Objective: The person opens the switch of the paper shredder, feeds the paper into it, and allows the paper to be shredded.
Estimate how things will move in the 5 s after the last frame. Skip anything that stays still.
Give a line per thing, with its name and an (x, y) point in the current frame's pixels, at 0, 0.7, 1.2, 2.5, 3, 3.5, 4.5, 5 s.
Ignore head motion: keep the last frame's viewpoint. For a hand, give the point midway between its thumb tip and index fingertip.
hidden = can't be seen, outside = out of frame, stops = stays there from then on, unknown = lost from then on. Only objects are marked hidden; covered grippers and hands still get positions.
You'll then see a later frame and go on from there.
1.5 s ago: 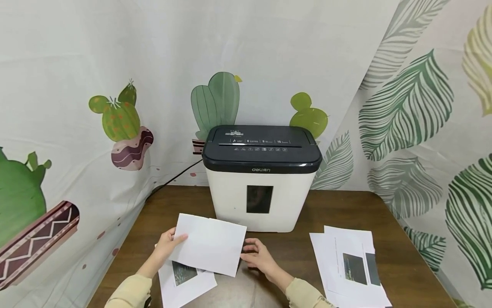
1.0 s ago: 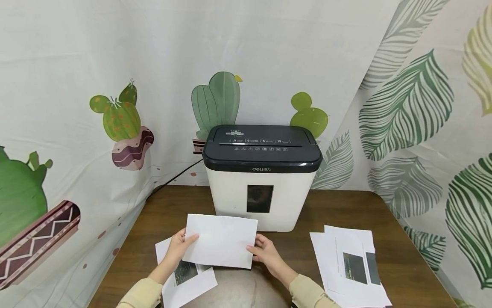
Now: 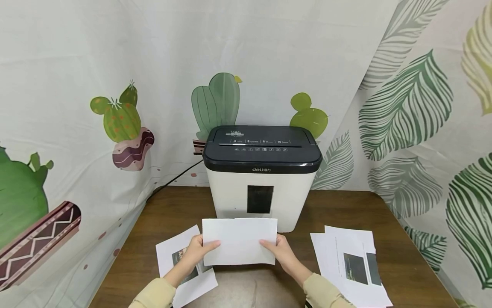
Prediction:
blank white paper sheet: (239, 241) (248, 224) (253, 204) (264, 135) (264, 123) (264, 124) (262, 129) (262, 134)
left hand: (220, 241) (227, 225) (230, 203) (235, 135) (236, 123) (237, 124) (236, 120) (236, 128)
right hand: (261, 240) (272, 222) (281, 205) (300, 137) (299, 125) (298, 125) (297, 126) (298, 130)

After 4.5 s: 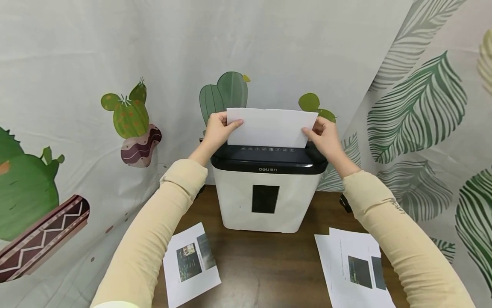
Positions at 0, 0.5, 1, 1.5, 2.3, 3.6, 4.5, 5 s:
blank white paper sheet: (270, 129) (269, 134) (269, 138) (268, 142) hidden hidden hidden hidden
left hand: (244, 119) (244, 127) (244, 131) (243, 131) (233, 130) (204, 154) (204, 205) (200, 224)
right hand: (305, 127) (306, 130) (305, 134) (303, 138) (298, 139) (279, 181) (255, 224) (247, 241)

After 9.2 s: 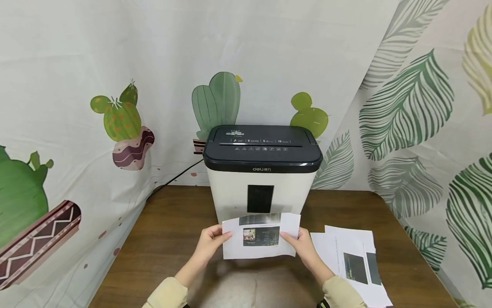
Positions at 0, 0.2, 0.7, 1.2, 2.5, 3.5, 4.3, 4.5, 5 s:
paper sheet with dark print and small photo: (261, 237) (260, 233) (262, 217) (264, 197) (263, 126) (262, 129) (261, 133) stops
left hand: (233, 233) (233, 231) (234, 213) (230, 193) (226, 121) (226, 125) (228, 130) (228, 133) (229, 136)
right hand: (283, 233) (283, 229) (290, 215) (298, 195) (305, 122) (300, 126) (298, 133) (298, 133) (297, 137)

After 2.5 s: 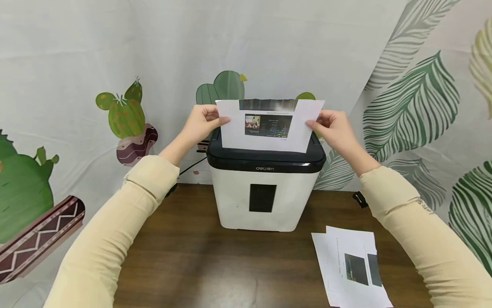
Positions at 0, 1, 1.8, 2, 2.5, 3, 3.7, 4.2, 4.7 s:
paper sheet with dark print and small photo: (268, 126) (266, 128) (265, 132) (265, 133) (265, 136) (265, 137) (265, 138) (265, 143) hidden
left hand: (231, 120) (230, 124) (232, 129) (232, 132) (233, 135) (232, 137) (230, 140) (234, 137) (235, 137)
right hand: (309, 123) (304, 126) (302, 133) (302, 133) (301, 137) stops

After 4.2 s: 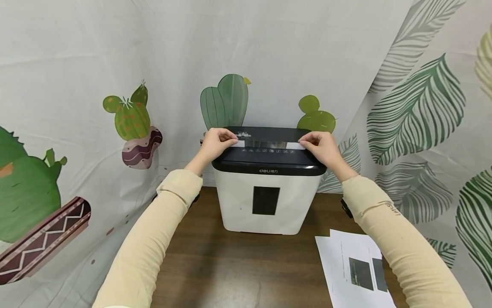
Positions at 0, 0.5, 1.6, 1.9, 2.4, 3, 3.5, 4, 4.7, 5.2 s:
left hand: (238, 139) (238, 139) (244, 138) (252, 147) (269, 182) (282, 210) (296, 233) (316, 258) (319, 269) (314, 264)
right hand: (302, 142) (303, 142) (322, 146) (334, 150) (353, 178) (365, 212) (368, 232) (381, 246) (385, 259) (381, 250)

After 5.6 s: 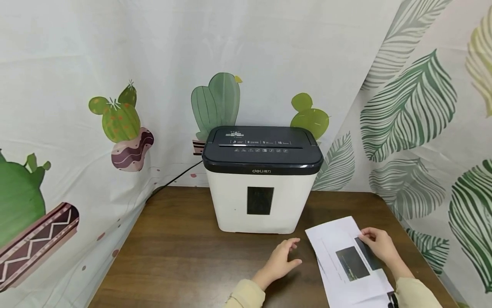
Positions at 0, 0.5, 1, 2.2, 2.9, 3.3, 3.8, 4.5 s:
paper sheet with dark rectangle and strip: (347, 260) (335, 267) (327, 271) (299, 258) (284, 247) (276, 246) (272, 247) (275, 225)
left hand: (303, 251) (310, 240) (306, 257) (277, 249) (264, 245) (257, 245) (252, 246) (253, 225)
right hand: (363, 238) (338, 239) (326, 243) (328, 244) (311, 244) (301, 245) (293, 245) (299, 220)

